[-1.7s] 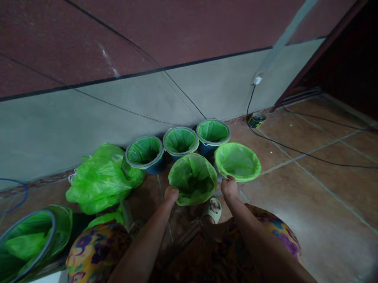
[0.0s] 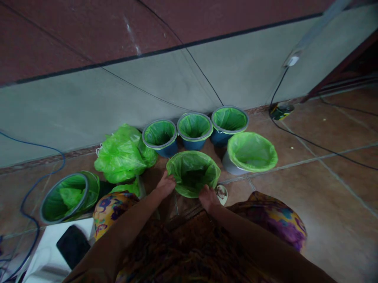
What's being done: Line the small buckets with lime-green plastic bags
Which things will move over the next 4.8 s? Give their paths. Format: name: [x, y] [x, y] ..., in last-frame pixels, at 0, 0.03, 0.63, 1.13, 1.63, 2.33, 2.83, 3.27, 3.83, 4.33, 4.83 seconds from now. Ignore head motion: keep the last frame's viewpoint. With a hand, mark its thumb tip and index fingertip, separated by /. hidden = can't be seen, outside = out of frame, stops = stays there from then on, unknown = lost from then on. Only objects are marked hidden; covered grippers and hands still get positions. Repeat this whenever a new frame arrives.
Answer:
small bucket lined with a lime-green bag: [193, 174] [191, 173] [189, 167] [182, 172] [181, 172] stops
right hand: [204, 196]/[203, 198] [202, 195]/[201, 196] [216, 176]/[215, 176] [206, 178]/[204, 178] [203, 180]/[200, 183] [198, 186]/[194, 187] [195, 192]/[192, 193] [202, 181]/[196, 179] [194, 190]/[193, 192] [191, 190]/[184, 185] [197, 188]/[195, 190]

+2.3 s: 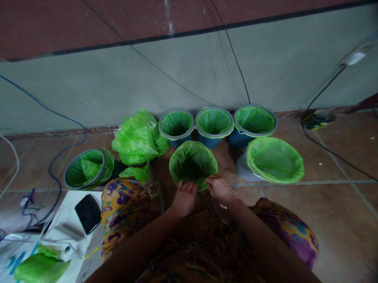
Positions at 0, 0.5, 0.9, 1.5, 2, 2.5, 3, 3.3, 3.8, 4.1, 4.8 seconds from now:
small bucket lined with a lime-green bag: [193, 166] [193, 165] [192, 165] [192, 165] [191, 167] [191, 166] [190, 166] [184, 167] stops
left hand: [193, 197]/[197, 187] [193, 195]/[194, 193] [171, 177]/[178, 175] [186, 191]/[186, 191] [174, 185]/[177, 185] [194, 193]/[195, 193] [185, 192]/[186, 193] [173, 187]/[177, 185] [183, 191]/[184, 191] stops
right hand: [208, 184]/[204, 184] [204, 189]/[201, 190] [214, 180]/[207, 177] [203, 187]/[201, 188] [201, 186]/[194, 180] [207, 185]/[204, 187] [210, 185]/[202, 180] [214, 184]/[208, 179] [205, 178]/[204, 180] [203, 174]/[202, 176] [194, 191]/[192, 192]

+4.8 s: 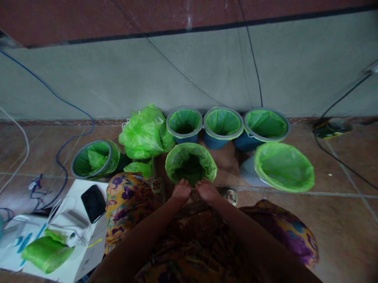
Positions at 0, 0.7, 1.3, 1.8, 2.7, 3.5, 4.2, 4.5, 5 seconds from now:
small bucket lined with a lime-green bag: [191, 164] [192, 164] [191, 162] [192, 162] [196, 164] [196, 169] stops
left hand: [188, 190]/[189, 190] [178, 178]/[184, 170] [195, 187]/[195, 187] [195, 186]/[195, 186] [192, 188]/[192, 190] [179, 174]/[180, 163] [178, 151]/[176, 153] [180, 158]/[177, 156] [182, 153]/[179, 151]
right hand: [199, 190]/[197, 191] [220, 179]/[211, 175] [210, 177]/[209, 180] [209, 172]/[206, 171] [206, 184]/[200, 182] [216, 176]/[216, 177] [217, 166]/[224, 168] [217, 169]/[220, 170] [218, 171]/[219, 172]

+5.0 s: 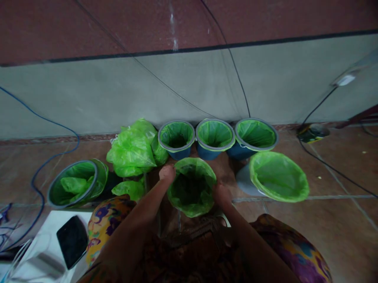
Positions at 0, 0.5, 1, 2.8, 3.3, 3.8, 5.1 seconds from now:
small bucket lined with a lime-green bag: [192, 186] [192, 186] [192, 185] [222, 176] [227, 175] [226, 180] [226, 180]
small blue bucket: [79, 184] [79, 184] [79, 184] [79, 184] [79, 184] [79, 184] [67, 193]
lime-green plastic bag: [76, 184] [76, 184] [76, 184] [76, 184] [76, 184] [76, 184] [63, 190]
left hand: [176, 169]/[172, 167] [169, 172]/[163, 170] [189, 222]/[191, 215] [200, 182]/[202, 184] [206, 179]/[206, 183] [143, 181]/[145, 176] unknown
right hand: [215, 186]/[216, 187] [214, 185]/[219, 189] [200, 218]/[196, 216] [243, 193]/[239, 194] [245, 186]/[247, 190] [229, 176]/[235, 168] [90, 185]/[90, 186]

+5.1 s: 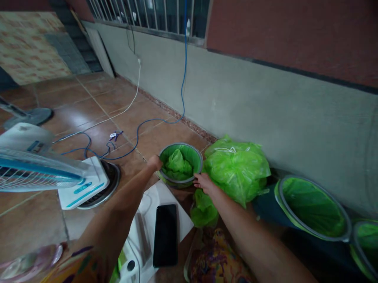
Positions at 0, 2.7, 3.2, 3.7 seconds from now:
small blue bucket: [180, 169] [287, 269] [294, 275] [295, 277]
gray bucket rim ring: [180, 163] outside outside outside
lime-green plastic bag: [178, 164] [295, 267] [302, 276] [302, 278]
right hand: [194, 175]/[194, 176] outside outside outside

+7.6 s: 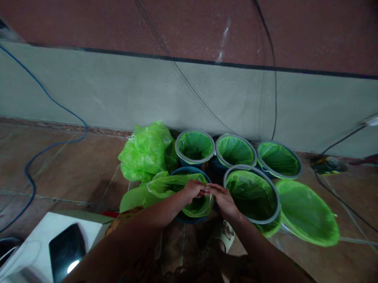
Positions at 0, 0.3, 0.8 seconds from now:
lime-green plastic bag: [180, 193] [181, 193] [188, 193]
left hand: [207, 188]/[207, 188] [204, 191]/[205, 189] [179, 174]/[178, 172]
right hand: [206, 188]/[207, 185] [209, 190]/[208, 185] [214, 182]/[211, 185]

